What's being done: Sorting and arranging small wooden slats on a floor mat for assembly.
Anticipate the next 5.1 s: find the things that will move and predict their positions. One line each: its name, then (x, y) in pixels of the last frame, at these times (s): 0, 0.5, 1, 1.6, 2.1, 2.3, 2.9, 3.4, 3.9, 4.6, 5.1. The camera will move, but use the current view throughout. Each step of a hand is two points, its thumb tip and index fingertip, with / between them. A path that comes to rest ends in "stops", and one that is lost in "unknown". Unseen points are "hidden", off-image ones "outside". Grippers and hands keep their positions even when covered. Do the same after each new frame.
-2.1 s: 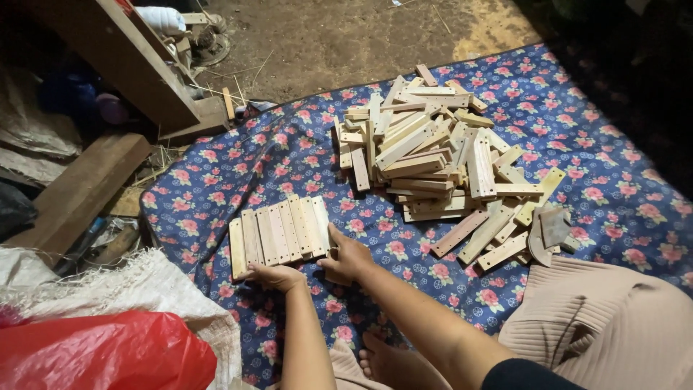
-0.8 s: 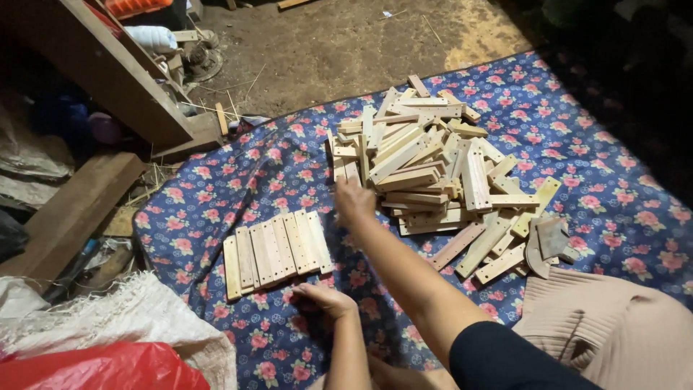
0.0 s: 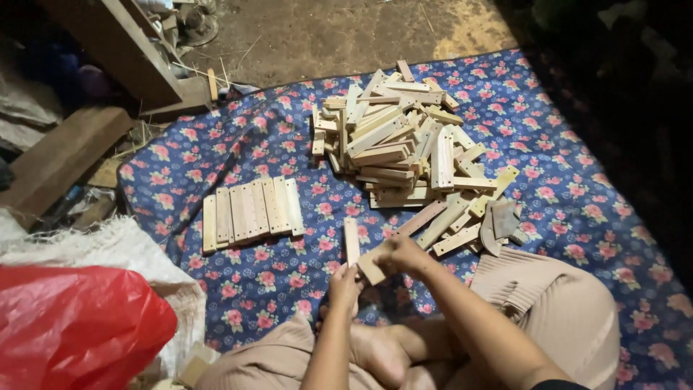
pale wooden slat with drilled holes: (352, 245) (358, 267) (362, 265) (357, 274) (360, 272) (363, 267) (362, 265) (361, 273) (362, 270) (364, 267) (363, 259)
small piece of sandpaper: (374, 264) (381, 252) (352, 286) (366, 266) (373, 257) (354, 277) (353, 282) (366, 267) (368, 254) (350, 272) (343, 275)
left hand: (352, 266)/(350, 264) (343, 281)/(335, 272) (351, 287)/(345, 278) (352, 289)/(340, 271) (356, 286)/(343, 268) (355, 287)/(343, 272) (350, 288)/(344, 277) (356, 291)/(344, 273) (356, 286)/(343, 269) (355, 287)/(344, 271) (350, 284)/(347, 275)
right hand: (375, 262)/(380, 254) (391, 257)/(375, 244) (355, 305)/(346, 274) (365, 260)/(358, 256) (365, 258)/(362, 247) (354, 284)/(345, 266) (354, 293)/(350, 270) (364, 275)/(359, 260) (365, 272)/(364, 245) (351, 280)/(344, 265) (348, 296)/(344, 269)

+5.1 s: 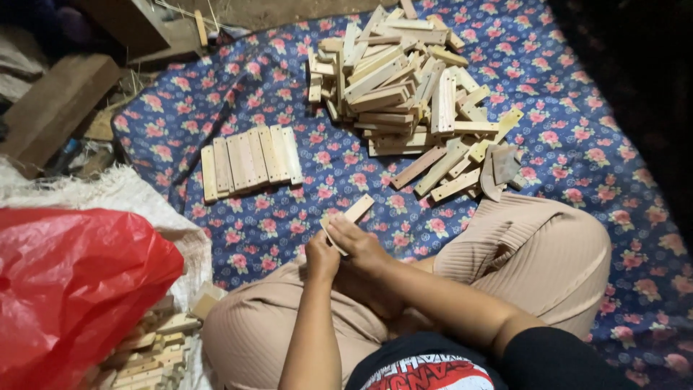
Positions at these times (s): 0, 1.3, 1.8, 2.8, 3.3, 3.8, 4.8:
small piece of sandpaper: (332, 232) (365, 204) (367, 201) (354, 216) (333, 236) (368, 204) (364, 207)
left hand: (340, 241)/(337, 232) (342, 232)/(330, 224) (346, 239)/(337, 231) (344, 242)/(338, 235) (339, 242)/(335, 233) (344, 235)/(342, 223) (335, 228)/(334, 220)
right hand: (338, 251)/(333, 226) (382, 215)/(362, 195) (377, 211)/(363, 199) (348, 214)/(344, 213) (343, 233)/(332, 226) (384, 223)/(364, 200) (362, 223)/(353, 214)

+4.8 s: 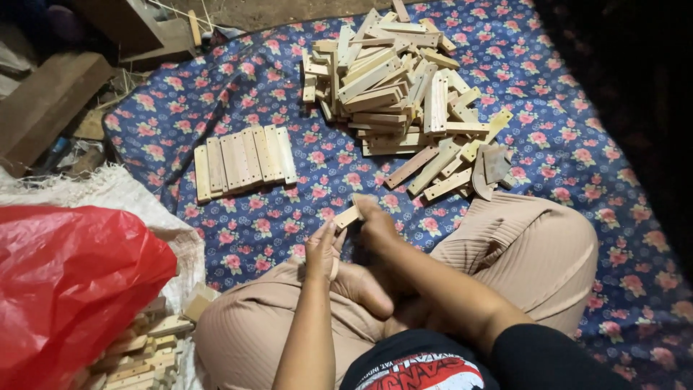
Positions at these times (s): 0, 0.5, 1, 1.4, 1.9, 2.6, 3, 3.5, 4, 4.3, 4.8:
small piece of sandpaper: (361, 204) (343, 218) (332, 226) (334, 225) (329, 227) (363, 202) (363, 205) (362, 202) (353, 207) (357, 204) (323, 225)
left hand: (331, 225)/(330, 217) (330, 228)/(332, 223) (331, 228)/(331, 221) (331, 228)/(330, 220) (328, 229)/(329, 224) (330, 225)/(329, 218) (327, 228)/(326, 222) (329, 228)/(330, 222) (329, 227)/(329, 221) (328, 227)/(327, 223) (331, 238)/(336, 237)
right hand: (358, 220)/(349, 211) (344, 230)/(334, 213) (350, 217)/(339, 213) (335, 237)/(330, 215) (336, 250)/(332, 221) (363, 217)/(354, 199) (367, 222)/(365, 205) (365, 223)/(358, 204) (362, 228)/(356, 206) (364, 229)/(355, 203) (344, 242)/(325, 227)

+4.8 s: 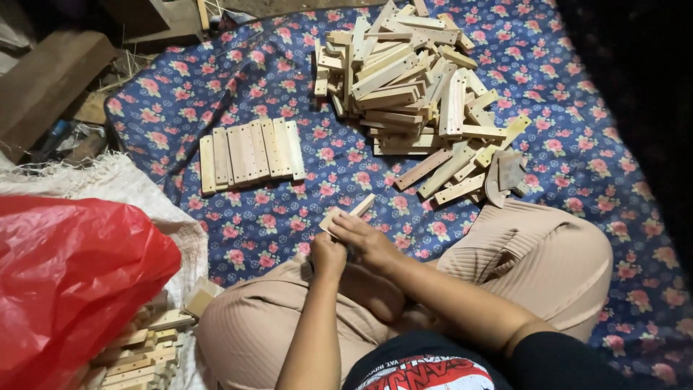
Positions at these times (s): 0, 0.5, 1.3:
small piece of sandpaper: (331, 222) (335, 223) (350, 211)
right hand: (352, 240)/(333, 224) (343, 244)/(337, 224) (363, 219)/(347, 217)

